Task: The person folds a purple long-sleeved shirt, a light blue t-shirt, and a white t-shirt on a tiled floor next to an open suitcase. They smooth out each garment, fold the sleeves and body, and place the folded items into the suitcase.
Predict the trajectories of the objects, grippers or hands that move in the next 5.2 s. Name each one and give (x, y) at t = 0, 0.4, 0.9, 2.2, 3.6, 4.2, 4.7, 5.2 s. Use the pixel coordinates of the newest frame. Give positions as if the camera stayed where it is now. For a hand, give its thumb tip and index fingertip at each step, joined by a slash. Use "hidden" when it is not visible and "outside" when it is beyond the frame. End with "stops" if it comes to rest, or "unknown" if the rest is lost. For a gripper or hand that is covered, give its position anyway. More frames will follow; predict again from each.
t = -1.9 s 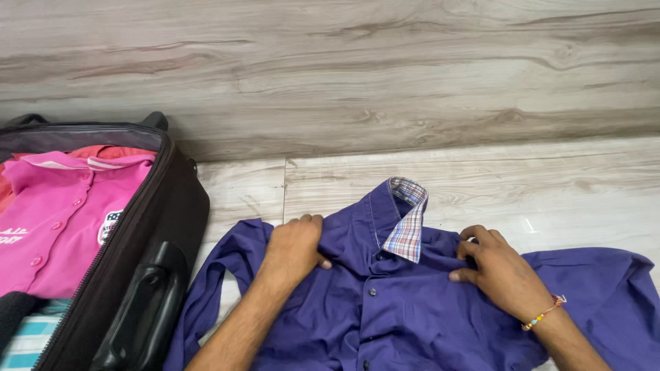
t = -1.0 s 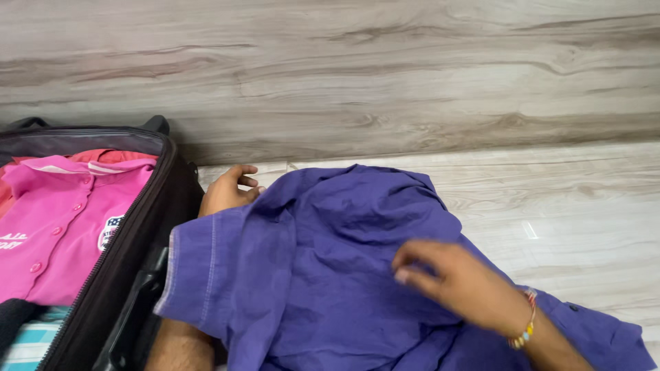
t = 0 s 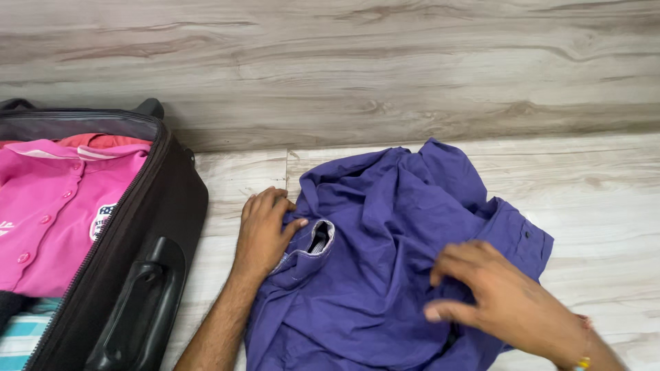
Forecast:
purple long-sleeved shirt: (387, 273) (368, 279) (380, 258) (372, 204) (472, 273) (434, 300) (431, 288) (438, 314)
left hand: (305, 223)/(291, 208) (241, 201)/(240, 187) outside/(380, 297) (260, 209)/(264, 191) outside/(380, 303) (333, 256)/(319, 247) (232, 150)/(230, 148) (249, 202)/(273, 168)
right hand: (439, 318)/(439, 283) (486, 340)/(471, 319) (432, 367)/(424, 345) (512, 205)/(497, 192) (563, 338)/(557, 326) (496, 272)/(499, 261) (573, 214)/(561, 203) (582, 239)/(571, 232)

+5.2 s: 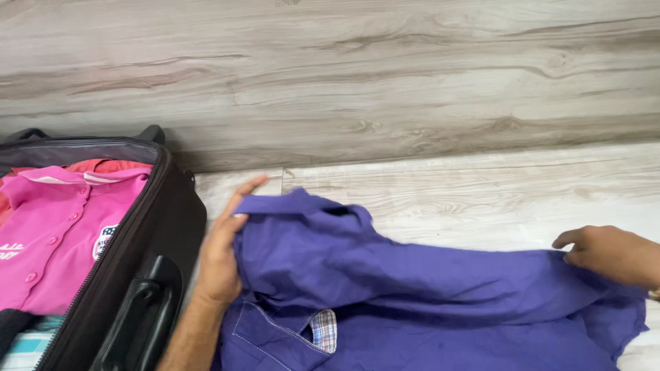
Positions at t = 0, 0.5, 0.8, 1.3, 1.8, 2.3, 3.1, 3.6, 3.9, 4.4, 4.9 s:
purple long-sleeved shirt: (423, 314) (434, 321) (415, 311) (417, 312) (414, 326) (398, 312) (384, 286) (391, 279) (392, 275) (380, 274) (389, 284)
left hand: (241, 213)/(263, 180) (340, 318)/(363, 333) (269, 233)/(282, 222) (350, 296)/(335, 274) (288, 321)/(281, 290) (355, 271)/(347, 260) (340, 277)/(324, 210) (351, 242)/(340, 187) (346, 237)/(336, 200) (342, 234)/(330, 238) (345, 229)/(332, 233)
right hand: (572, 238)/(562, 231) (360, 249)/(347, 228) (433, 159)/(445, 151) (409, 270)/(407, 244) (422, 266)/(416, 254) (448, 156)/(440, 156) (477, 159)/(479, 147) (447, 177)/(461, 163) (476, 175)/(495, 171) (462, 142)/(468, 142) (421, 189)/(442, 176)

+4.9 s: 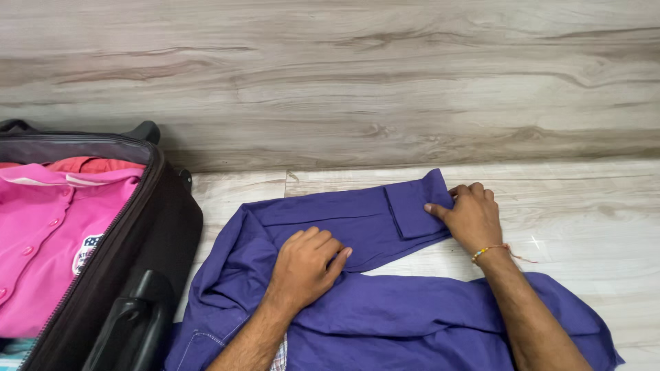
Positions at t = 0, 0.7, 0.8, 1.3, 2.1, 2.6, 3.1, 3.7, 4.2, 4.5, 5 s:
purple long-sleeved shirt: (397, 319) (387, 317) (385, 318) (383, 325) (384, 311) (399, 320) (400, 311) (388, 309) (394, 321) (409, 329) (430, 323)
left hand: (350, 251)/(335, 254) (348, 268)/(336, 225) (356, 277)/(335, 220) (356, 266)/(305, 212) (269, 223)/(251, 203) (324, 245)/(315, 209) (324, 231)/(306, 192) (320, 222)/(315, 213) outside (557, 251)/(539, 218) (614, 255)/(623, 239)
right hand: (430, 206)/(453, 193) (393, 164)/(403, 155) (375, 180)/(381, 168) (363, 208)/(379, 184) (396, 200)/(398, 195) (534, 252)/(538, 263) (548, 269)/(564, 255) (539, 311)/(556, 290) outside outside outside

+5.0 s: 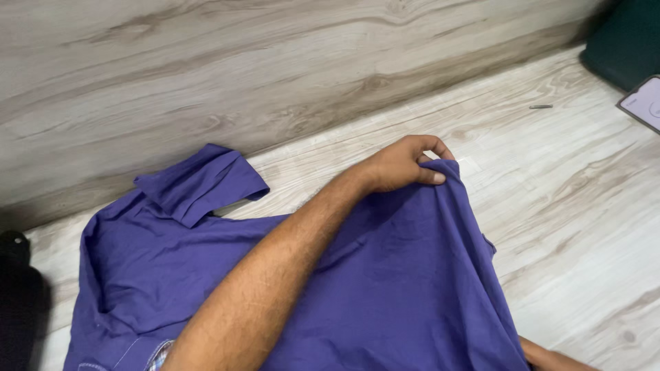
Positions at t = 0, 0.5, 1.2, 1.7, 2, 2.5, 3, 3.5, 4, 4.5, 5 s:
purple long-sleeved shirt: (320, 299) (321, 293) (311, 283) (300, 281) (261, 289) (209, 285) (215, 303) (256, 282) (264, 305) (279, 317) (283, 325)
left hand: (441, 181)/(449, 163) (424, 161)/(426, 153) (397, 249)/(402, 234) (183, 247)/(155, 212) (205, 267)/(165, 229) (174, 262)/(146, 244) (117, 306)/(91, 290) (40, 286)/(68, 247) (53, 326)/(76, 324) (148, 305)/(126, 288) (136, 355)/(150, 344)
right hand: (504, 357)/(478, 311) (488, 296)/(488, 275) (432, 243)/(439, 215) (384, 192)/(381, 159) (275, 149)/(290, 140) (115, 146)/(115, 135) (139, 277)/(120, 273) (337, 172)/(318, 145) (407, 207)/(393, 194) (412, 240)/(402, 222) (435, 233)/(412, 219)

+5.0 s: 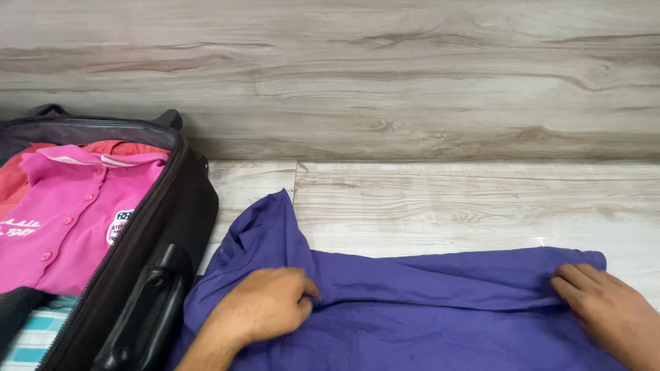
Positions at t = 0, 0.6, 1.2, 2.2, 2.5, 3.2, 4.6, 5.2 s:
purple long-sleeved shirt: (407, 325) (417, 313) (445, 268) (410, 277) (423, 274) (437, 288) (433, 303) (423, 302)
left hand: (311, 294)/(315, 290) (279, 201)/(282, 199) (289, 212)/(298, 208) (233, 283)/(208, 261) (279, 308)/(207, 271) (373, 249)/(368, 224) (337, 224)/(321, 200) (276, 272)/(272, 247)
right hand: (581, 305)/(555, 280) (552, 242)/(551, 243) (364, 291)/(371, 230) (321, 296)/(287, 277) (347, 282)/(337, 258) (550, 247)/(542, 230) (575, 237)/(581, 240) (588, 239)/(589, 242)

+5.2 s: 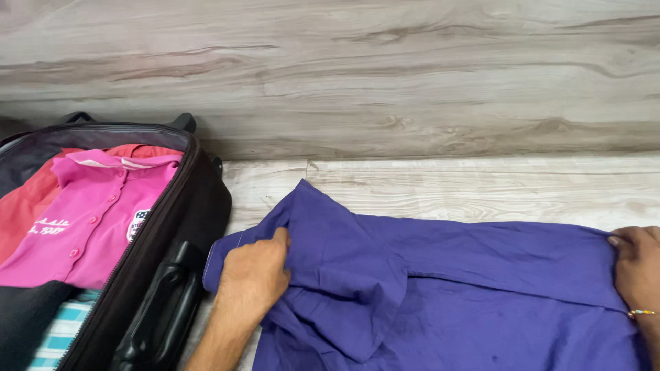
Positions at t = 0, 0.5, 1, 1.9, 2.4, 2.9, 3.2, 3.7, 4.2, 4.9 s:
purple long-sleeved shirt: (433, 304) (430, 296) (427, 283) (431, 282) (428, 282) (425, 289) (429, 290) (426, 285) (422, 254) (421, 216)
left hand: (282, 272)/(278, 247) (337, 242)/(320, 201) (315, 193)/(318, 181) (274, 267)/(273, 247) (296, 262)/(280, 247) (261, 266)/(270, 246) (293, 240)/(309, 219) (343, 238)/(319, 197) (324, 202)/(297, 168) (308, 234)/(304, 233)
right hand: (616, 239)/(617, 243) (620, 239)/(619, 237) (566, 250)/(581, 241) (583, 236)/(588, 237) (581, 232)/(584, 235) (580, 234)/(582, 234) (581, 234)/(587, 237) (560, 241)/(574, 227) (539, 229)/(551, 196) (410, 255)/(407, 226)

